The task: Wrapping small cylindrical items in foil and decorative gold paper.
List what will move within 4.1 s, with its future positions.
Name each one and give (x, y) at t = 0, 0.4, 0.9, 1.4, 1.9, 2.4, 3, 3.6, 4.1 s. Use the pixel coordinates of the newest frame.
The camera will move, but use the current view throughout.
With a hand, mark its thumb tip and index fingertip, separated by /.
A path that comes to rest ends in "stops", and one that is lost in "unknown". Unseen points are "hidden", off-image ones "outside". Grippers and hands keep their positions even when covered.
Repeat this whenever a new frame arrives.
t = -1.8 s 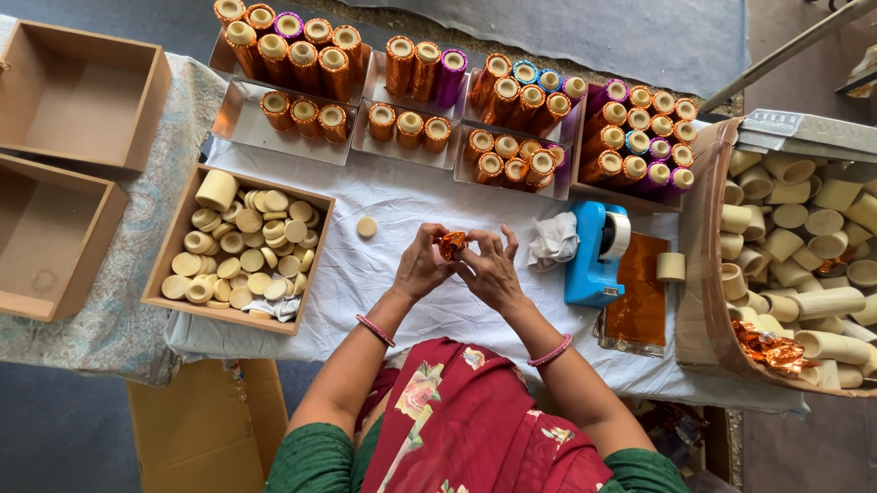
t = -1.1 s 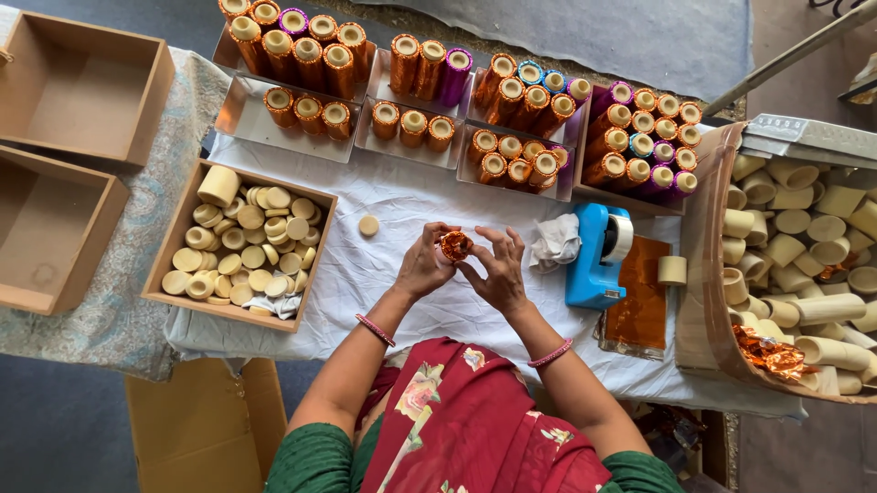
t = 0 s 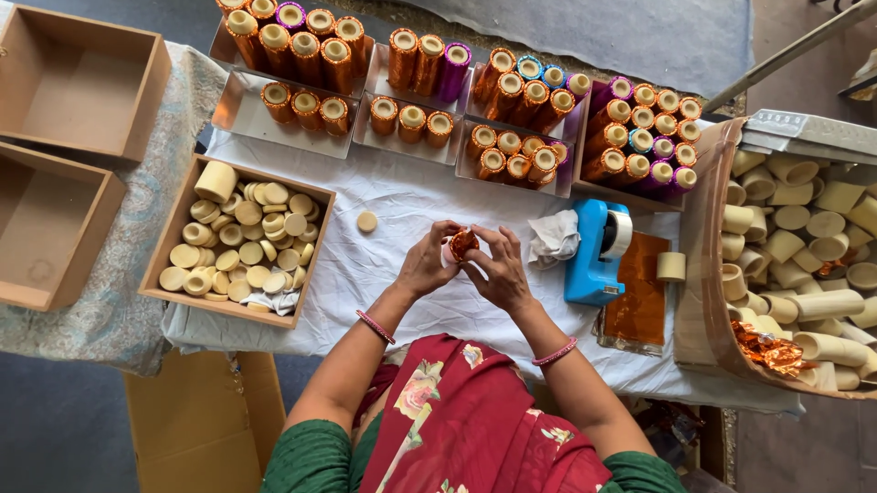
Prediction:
left hand: (466, 263)/(455, 225) (460, 257)/(458, 244) (464, 258)/(462, 249) (466, 259)/(463, 247) (463, 260)/(465, 245) (466, 257)/(465, 248) (469, 256)/(468, 246) (461, 254)/(461, 248) (464, 259)/(462, 250)
right hand: (462, 267)/(466, 256) (466, 263)/(473, 249) (466, 261)/(474, 244) (469, 256)/(475, 244) (473, 256)/(482, 237) (469, 255)/(472, 239) (471, 254)/(475, 246) (461, 260)/(465, 245) (459, 263)/(467, 241)

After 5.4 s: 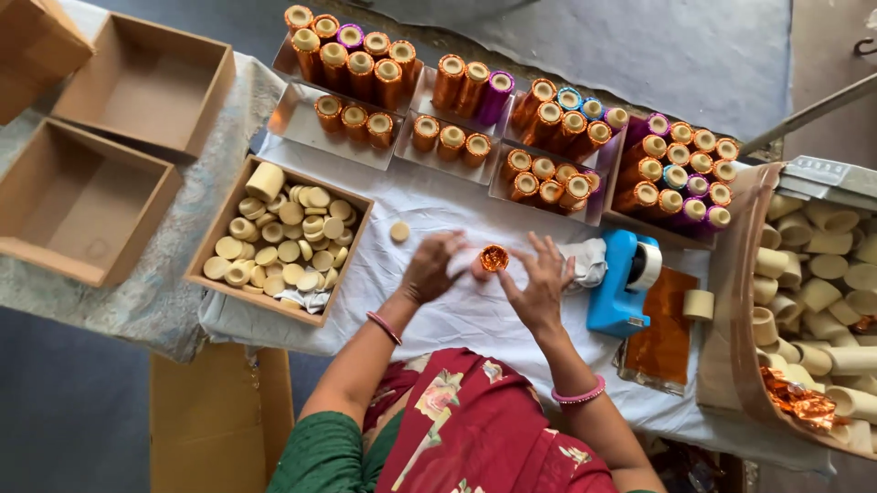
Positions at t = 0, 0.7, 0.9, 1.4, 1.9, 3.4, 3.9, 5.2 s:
orange foil-wrapped cylinder: (491, 260) (484, 260) (484, 259) (487, 255) (491, 263) (466, 251) (364, 179) (455, 236)
round wooden cap: (399, 231) (485, 254) (487, 253) (491, 250) (495, 254) hidden hidden hidden
left hand: (470, 268)/(463, 242) (481, 248)/(491, 237) (481, 249)/(485, 240) (486, 254)/(485, 240) (487, 264)/(486, 249) (476, 268)/(459, 214) (383, 197)/(355, 171) (460, 251)/(445, 203)
right hand: (495, 277)/(503, 257) (491, 258)/(491, 243) (492, 257)/(488, 244) (488, 262)/(495, 234) (496, 257)/(498, 254) (485, 300)/(498, 272) (492, 304)/(501, 284) (590, 327)/(657, 313)

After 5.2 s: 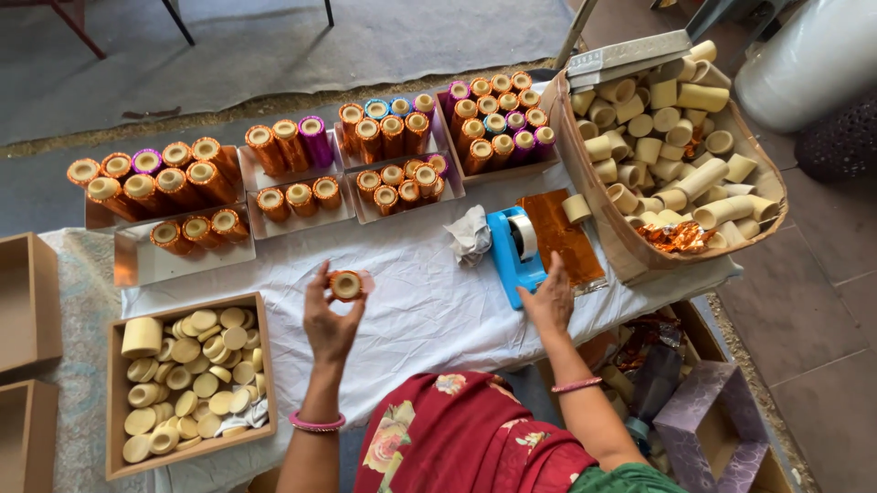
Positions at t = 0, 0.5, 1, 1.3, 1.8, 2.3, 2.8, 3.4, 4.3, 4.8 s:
orange foil-wrapped cylinder: (345, 285) (465, 266) (568, 184) (554, 180) (552, 180) (559, 186) stops
crumpled white cloth: (469, 234) (469, 234) (469, 234) (469, 234) (469, 234) (469, 234) (469, 234) (469, 234) (469, 234) (484, 263)
blue tape dispenser: (517, 256) (533, 263) stops
stack of orange foil sheets: (565, 241) (565, 241) (565, 241) (565, 241) (565, 241) (565, 241) (567, 243) (564, 250) (586, 269) (586, 269)
left hand: (362, 293)/(324, 261) (476, 284)/(448, 235) (478, 295)/(461, 275) (459, 317)/(435, 298) (464, 313)/(438, 294) (469, 315)/(445, 295) (500, 315)/(476, 292) (479, 347)/(458, 309) (476, 350)/(459, 311) (410, 317)/(433, 313)
right hand: (513, 291)/(554, 251) (462, 292)/(473, 242) (547, 198)/(573, 166) (537, 192)/(555, 167) (538, 191)/(555, 165) (656, 165)/(686, 151) (590, 268)/(592, 264) (576, 295)/(570, 290) (618, 216)/(630, 190) (475, 287)/(470, 252)

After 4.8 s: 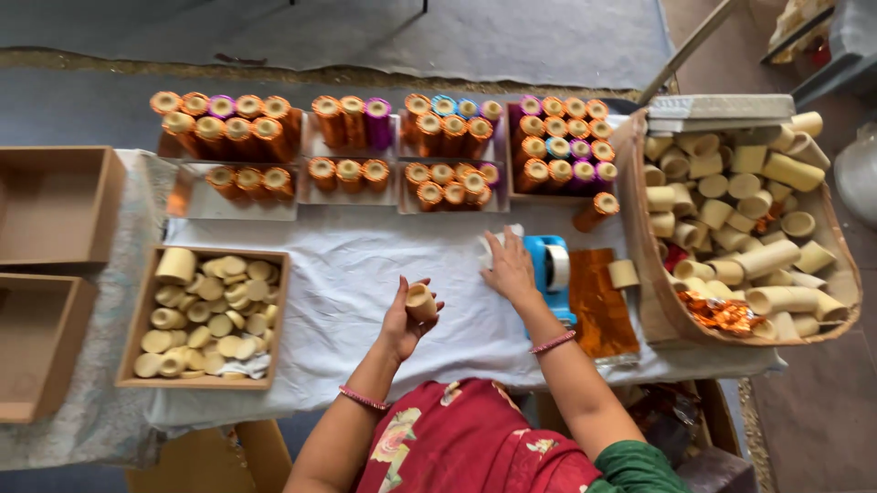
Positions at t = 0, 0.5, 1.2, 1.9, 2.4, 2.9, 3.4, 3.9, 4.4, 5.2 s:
crumpled white cloth: (493, 246) (494, 359) (362, 326) (398, 237) (387, 261) (419, 260) (418, 267) (384, 262) (389, 264) (419, 287)
short bare wooden cylinder: (421, 301) (392, 281) (376, 255) (398, 249) (402, 253) (407, 258) (397, 251) hidden hidden (402, 269)
left hand: (401, 279)/(427, 281) (379, 262)/(392, 268) (369, 248)/(374, 245) (382, 233)/(399, 242) (390, 241)/(409, 248) (396, 240)/(391, 241) (397, 248)/(386, 238) (390, 246)/(407, 269) (391, 244)/(406, 268) (402, 264)/(393, 250)
right hand: (478, 268)/(483, 230) (503, 363)/(496, 354) (384, 334)/(375, 335) (412, 256)/(398, 235) (403, 261)/(383, 253) (418, 266)/(404, 246) (422, 249)/(411, 244) (401, 274)/(383, 269) (402, 271)/(392, 264) (410, 268)/(402, 264)

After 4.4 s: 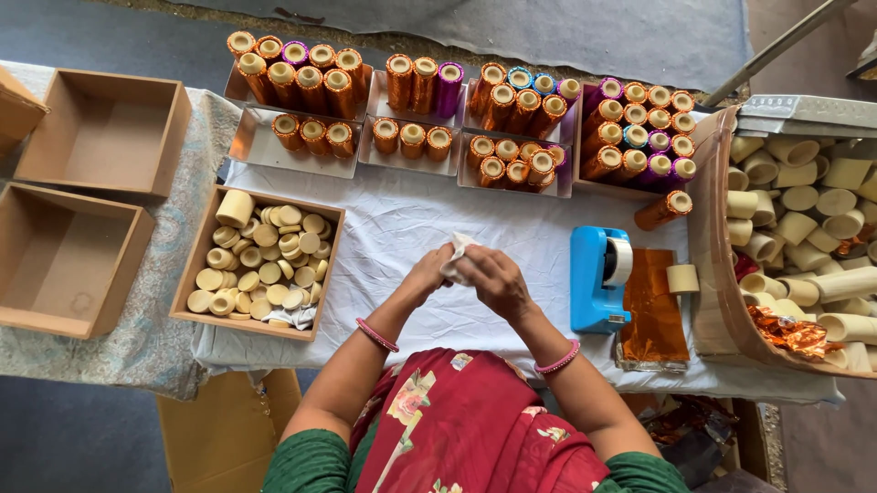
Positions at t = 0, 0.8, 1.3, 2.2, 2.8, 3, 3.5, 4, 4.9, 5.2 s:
crumpled white cloth: (456, 259) (477, 286) (483, 268) (474, 272) (467, 257) (463, 284) (472, 271) (474, 273) (446, 258) (471, 281)
short bare wooden cylinder: hidden (469, 265) (466, 258) (465, 250) (451, 262) (456, 261) (459, 260) (461, 255) (460, 263) (460, 265)
left hand: (448, 242)/(458, 267) (473, 260)/(460, 246) (458, 243)/(452, 239) (469, 256)/(454, 236) (438, 239)/(443, 251) (448, 242)/(445, 243) (451, 241)/(447, 246) (469, 259)/(448, 242) (437, 241)/(451, 263) (449, 245)/(445, 249)
right hand: (467, 267)/(460, 259) (470, 266)/(461, 262) (472, 262)/(464, 251) (482, 250)/(469, 243) (466, 267)/(465, 247) (462, 265)/(458, 251) (468, 267)/(461, 255) (484, 244)/(463, 249) (461, 271)/(450, 257) (461, 266)/(453, 267)

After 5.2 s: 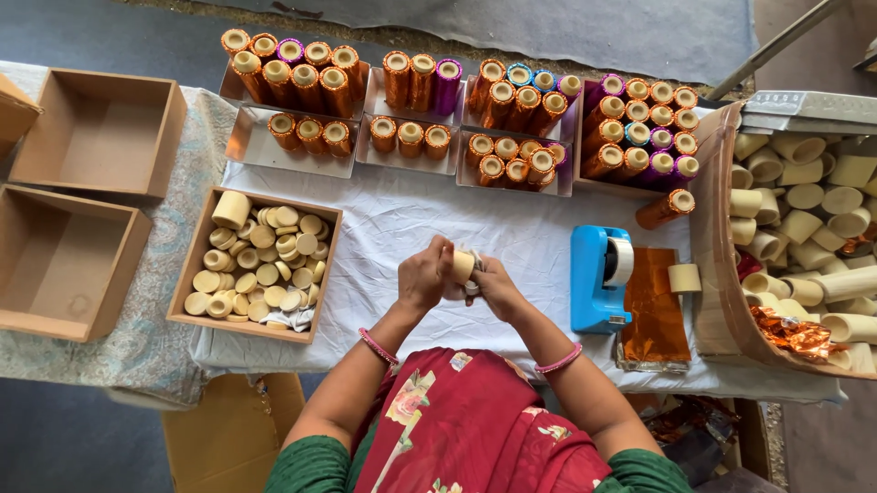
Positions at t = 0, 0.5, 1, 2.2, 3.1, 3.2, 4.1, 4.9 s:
crumpled white cloth: (473, 281) (466, 277) (466, 264) (477, 260) (463, 268) (475, 262) (473, 257) (467, 246)
short bare wooden cylinder: (462, 266) (451, 259) (447, 264) (458, 260) (451, 268) (457, 261) (453, 254) (459, 245)
left hand: (451, 246)/(447, 249) (438, 232)/(439, 245) (434, 242)/(432, 253) (457, 246)/(445, 248) (442, 241)/(445, 248) (450, 243)/(447, 246) (446, 231)/(446, 248) (466, 260)/(456, 245)
right hand: (463, 266)/(455, 267) (462, 280)/(453, 269) (466, 266)/(457, 251) (470, 265)/(461, 249) (465, 263)/(453, 245) (467, 267)/(456, 249) (482, 267)/(468, 257) (459, 257)/(473, 223)

